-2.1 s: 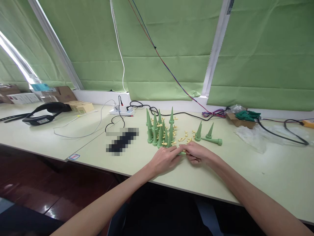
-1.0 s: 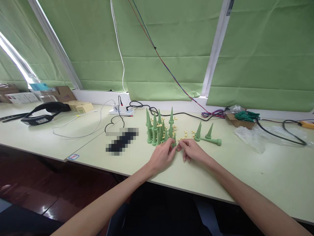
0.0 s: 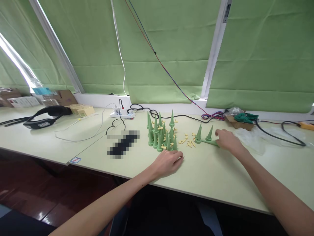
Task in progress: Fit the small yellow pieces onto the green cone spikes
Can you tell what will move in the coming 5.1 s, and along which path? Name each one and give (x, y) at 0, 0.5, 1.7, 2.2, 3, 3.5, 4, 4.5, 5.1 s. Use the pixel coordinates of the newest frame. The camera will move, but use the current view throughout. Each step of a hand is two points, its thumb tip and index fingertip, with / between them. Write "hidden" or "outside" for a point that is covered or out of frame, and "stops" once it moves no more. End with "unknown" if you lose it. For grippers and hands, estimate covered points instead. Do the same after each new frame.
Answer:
green cone spike: (211, 142) (210, 144) (175, 146) (179, 149) stops
small yellow piece: hidden hidden hidden hidden hidden hidden (186, 143) (183, 142) (181, 148)
left hand: (182, 157)/(179, 163) (182, 158)/(180, 163) (178, 149)/(172, 155) (180, 153)/(174, 158) (176, 147)/(175, 148) (177, 147)/(175, 149) (177, 147)/(175, 149) (179, 152)/(177, 151) (179, 152)/(177, 156)
right hand: (220, 139)/(216, 136) (220, 146)/(217, 146) (179, 155)/(176, 151) (195, 141)/(190, 142) (190, 145)/(184, 144) (190, 146)/(186, 146) (191, 146)/(184, 144) (186, 141)/(186, 143) (183, 147)/(183, 148)

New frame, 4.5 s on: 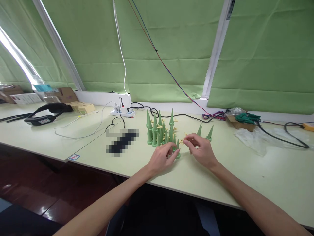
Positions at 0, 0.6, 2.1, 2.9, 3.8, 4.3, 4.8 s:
green cone spike: (178, 151) (178, 151) (175, 145) stops
left hand: (178, 151)/(176, 150) (177, 151)/(176, 155) (177, 148)/(171, 152) (177, 147)/(172, 152) (178, 150)/(173, 155) (175, 147)/(170, 152) (176, 149)/(176, 151)
right hand: (185, 141)/(185, 143) (181, 146)/(182, 148) (184, 143)/(186, 148) (182, 144)/(184, 149) (181, 144)/(190, 153) (181, 144)/(185, 151) (180, 143)/(186, 152)

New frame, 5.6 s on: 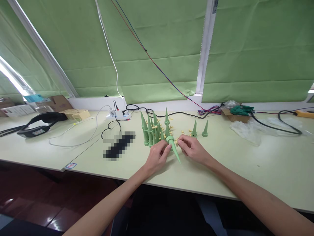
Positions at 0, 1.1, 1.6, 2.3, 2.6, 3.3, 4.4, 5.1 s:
left hand: (170, 145)/(165, 153) (167, 145)/(166, 155) (173, 150)/(173, 152) (172, 149)/(173, 144) (171, 147)/(171, 155) (174, 150)/(172, 150) (174, 152)/(177, 146) (171, 146)/(166, 154)

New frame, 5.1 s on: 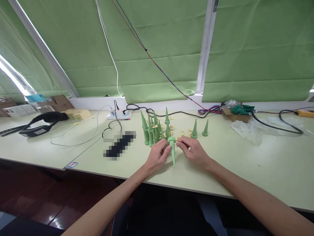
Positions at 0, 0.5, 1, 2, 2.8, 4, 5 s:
green cone spike: (173, 149) (172, 143) (170, 141) (171, 142) (171, 141) (170, 145) (171, 146)
small yellow piece: (177, 142) (178, 145) (175, 143) (176, 144) (175, 144) (174, 154) (173, 156)
left hand: (171, 145)/(166, 153) (173, 149)/(173, 145) (170, 146)/(171, 141) (171, 148)/(167, 152) (171, 147)/(168, 151) (169, 145)/(165, 154) (171, 147)/(166, 156)
right hand: (178, 142)/(181, 149) (178, 139)/(183, 150) (175, 138)/(178, 149) (176, 145)/(180, 151) (174, 145)/(182, 151) (172, 155)/(178, 160) (173, 158)/(178, 162)

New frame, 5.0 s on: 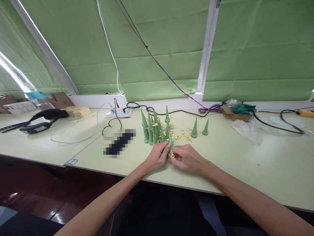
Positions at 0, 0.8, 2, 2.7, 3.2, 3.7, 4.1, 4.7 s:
small yellow piece: (173, 155) (175, 153) (175, 151) (175, 148) (172, 145) (173, 146) (173, 147) (174, 149)
small yellow piece: hidden hidden hidden (175, 137) (177, 140) (175, 143) (174, 145) (175, 146)
left hand: (171, 145)/(166, 154) (171, 145)/(166, 152) (172, 152)/(164, 154) (173, 149)/(165, 152) (171, 147)/(168, 147) (171, 148)/(168, 148) (172, 149)/(169, 152) (173, 152)/(172, 153)
right hand: (172, 157)/(178, 160) (177, 144)/(184, 152) (175, 137)/(176, 139) (179, 139)/(174, 140) (179, 138)/(178, 140) (176, 142)/(175, 145) (175, 145)/(175, 147) (175, 144)/(183, 152)

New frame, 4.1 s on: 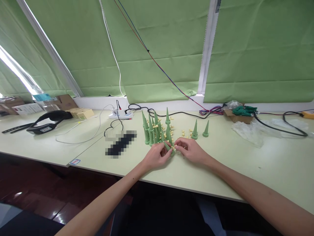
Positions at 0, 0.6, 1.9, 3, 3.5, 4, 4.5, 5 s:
green cone spike: (169, 149) (169, 149) (169, 149) (170, 145) (170, 145) (170, 143) stops
left hand: (173, 150)/(169, 154) (174, 153)/(172, 155) (174, 153)/(172, 155) (174, 150)/(166, 155) (174, 150)/(168, 156) (173, 150)/(175, 149) stops
right hand: (175, 146)/(175, 149) (175, 145)/(183, 154) (175, 146)/(183, 154) (176, 146)/(178, 152) (176, 145)/(183, 154) (176, 147)/(177, 149) (176, 145)/(183, 153) (176, 144)/(185, 151)

